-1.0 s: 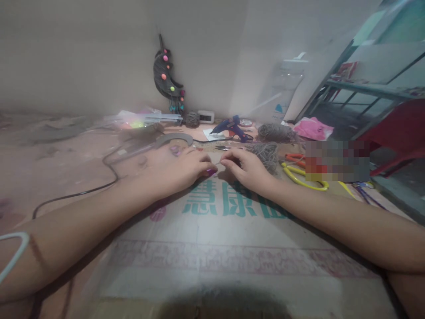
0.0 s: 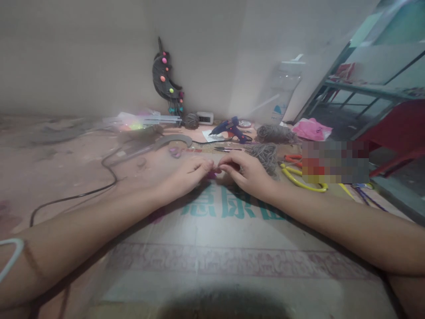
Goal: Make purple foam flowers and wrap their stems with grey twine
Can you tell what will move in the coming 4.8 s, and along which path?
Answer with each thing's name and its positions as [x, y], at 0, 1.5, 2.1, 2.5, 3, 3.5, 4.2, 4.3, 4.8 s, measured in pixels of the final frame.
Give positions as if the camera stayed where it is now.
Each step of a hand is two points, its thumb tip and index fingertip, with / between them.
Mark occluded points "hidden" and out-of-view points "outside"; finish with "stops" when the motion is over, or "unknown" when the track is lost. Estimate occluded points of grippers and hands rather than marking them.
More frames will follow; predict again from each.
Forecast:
grey twine strand: [217, 167] [218, 176] [218, 172] [217, 176] [221, 168] [219, 164] stops
left hand: [214, 161]/[215, 177] [217, 170]/[216, 174] [217, 170]/[215, 173] [217, 169]/[216, 171] [216, 167]/[213, 171] stops
right hand: [220, 165]/[219, 169] [218, 167]/[221, 172] [220, 165]/[220, 170] [221, 165]/[222, 173] [223, 160]/[219, 154] [218, 168]/[217, 157] [222, 163]/[221, 171] stops

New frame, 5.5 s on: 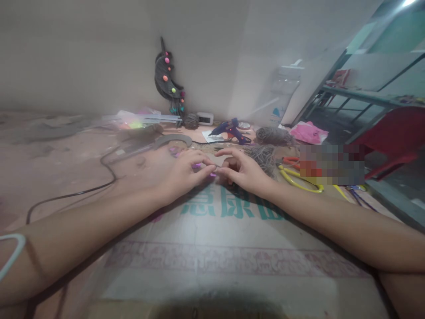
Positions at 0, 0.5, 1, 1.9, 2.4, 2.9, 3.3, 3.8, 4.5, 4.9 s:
purple foam flower: [212, 175] [214, 174] [214, 174] [213, 177] [209, 161] [213, 161] [212, 161] [212, 162] [209, 158] [209, 159]
blue hot glue gun: [230, 128] [230, 128] [230, 128] [230, 128] [230, 128] [230, 128] [229, 129] [234, 120] [260, 145] [250, 166]
grey twine strand: [218, 167] [218, 167] [218, 170] [218, 164] [224, 169] [229, 173] stops
left hand: [215, 166]/[214, 170] [216, 168]/[214, 172] [216, 167]/[214, 170] [215, 176]/[214, 175] [207, 159]/[210, 161] [210, 160]/[211, 163] [210, 159]/[209, 164] [210, 159]/[209, 165] [206, 154]/[204, 162] [208, 155]/[204, 163]
right hand: [217, 170]/[214, 157] [220, 164]/[219, 168] [220, 164]/[220, 172] [222, 162]/[221, 170] [217, 170]/[217, 176] [251, 138]/[247, 134] [238, 140]/[237, 131] [236, 132]/[237, 129] [245, 156]/[247, 159] [237, 173]/[239, 173]

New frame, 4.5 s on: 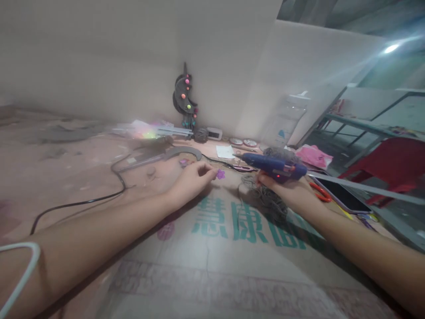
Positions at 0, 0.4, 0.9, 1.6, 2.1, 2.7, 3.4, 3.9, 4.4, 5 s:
blue hot glue gun: [276, 167] [263, 187] stops
right hand: [258, 176]/[259, 180] [248, 193]/[249, 192] [246, 193]/[251, 192] [246, 193]/[254, 193] [246, 193]/[252, 193] [246, 194]/[253, 193] [246, 194]/[252, 194] [246, 194]/[252, 194] [247, 192]/[255, 193] [248, 191]/[256, 193]

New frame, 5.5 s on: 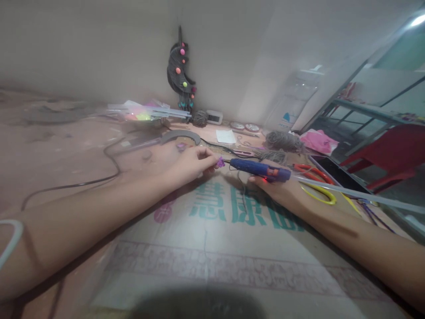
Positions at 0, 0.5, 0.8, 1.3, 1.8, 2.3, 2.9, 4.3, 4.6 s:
blue hot glue gun: [262, 171] [261, 172] [261, 172] [261, 172] [261, 173] [260, 174] [261, 173] [271, 162] [268, 163]
right hand: [249, 176]/[255, 177] [248, 179]/[256, 180] [248, 178]/[257, 180] [248, 178]/[257, 180] [248, 179]/[257, 180] [248, 180]/[256, 180] [249, 178]/[257, 180] [256, 167]/[259, 172] [257, 167]/[257, 171]

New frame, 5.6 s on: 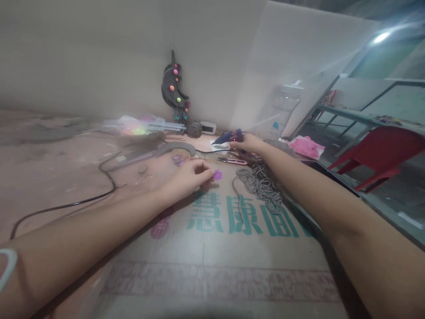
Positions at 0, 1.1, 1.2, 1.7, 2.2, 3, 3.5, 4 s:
purple foam flower: [217, 175] [217, 173] [218, 173] [218, 171] [221, 172] [230, 190] [228, 191] [230, 193]
grey twine strand: [234, 186] [227, 177] [227, 177] [225, 177] [231, 175] [231, 176] [225, 179] [226, 182]
left hand: [217, 172]/[211, 178] [216, 170]/[212, 176] [217, 170]/[212, 176] [218, 169]/[212, 175] [219, 172]/[214, 176] [225, 186]/[223, 190] [226, 188]/[222, 192] [219, 178]/[226, 177]

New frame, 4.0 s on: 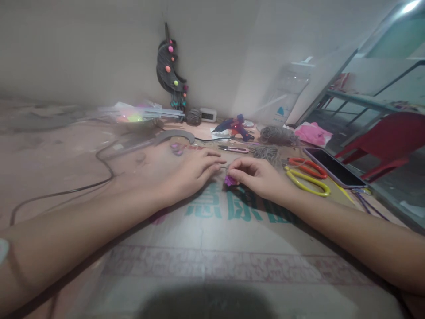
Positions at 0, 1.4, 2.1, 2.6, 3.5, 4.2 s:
purple foam flower: [230, 181] [227, 180] [228, 178] [227, 174] [218, 160] [222, 161]
left hand: [218, 166]/[226, 164] [223, 173]/[222, 173] [223, 167]/[225, 167] [223, 174]/[220, 181] [215, 162]/[212, 170] [218, 163]/[216, 170]
right hand: [227, 172]/[229, 177] [225, 172]/[226, 177] [226, 169]/[229, 174] [233, 159]/[230, 158] [236, 172]/[230, 177] [227, 172]/[224, 175]

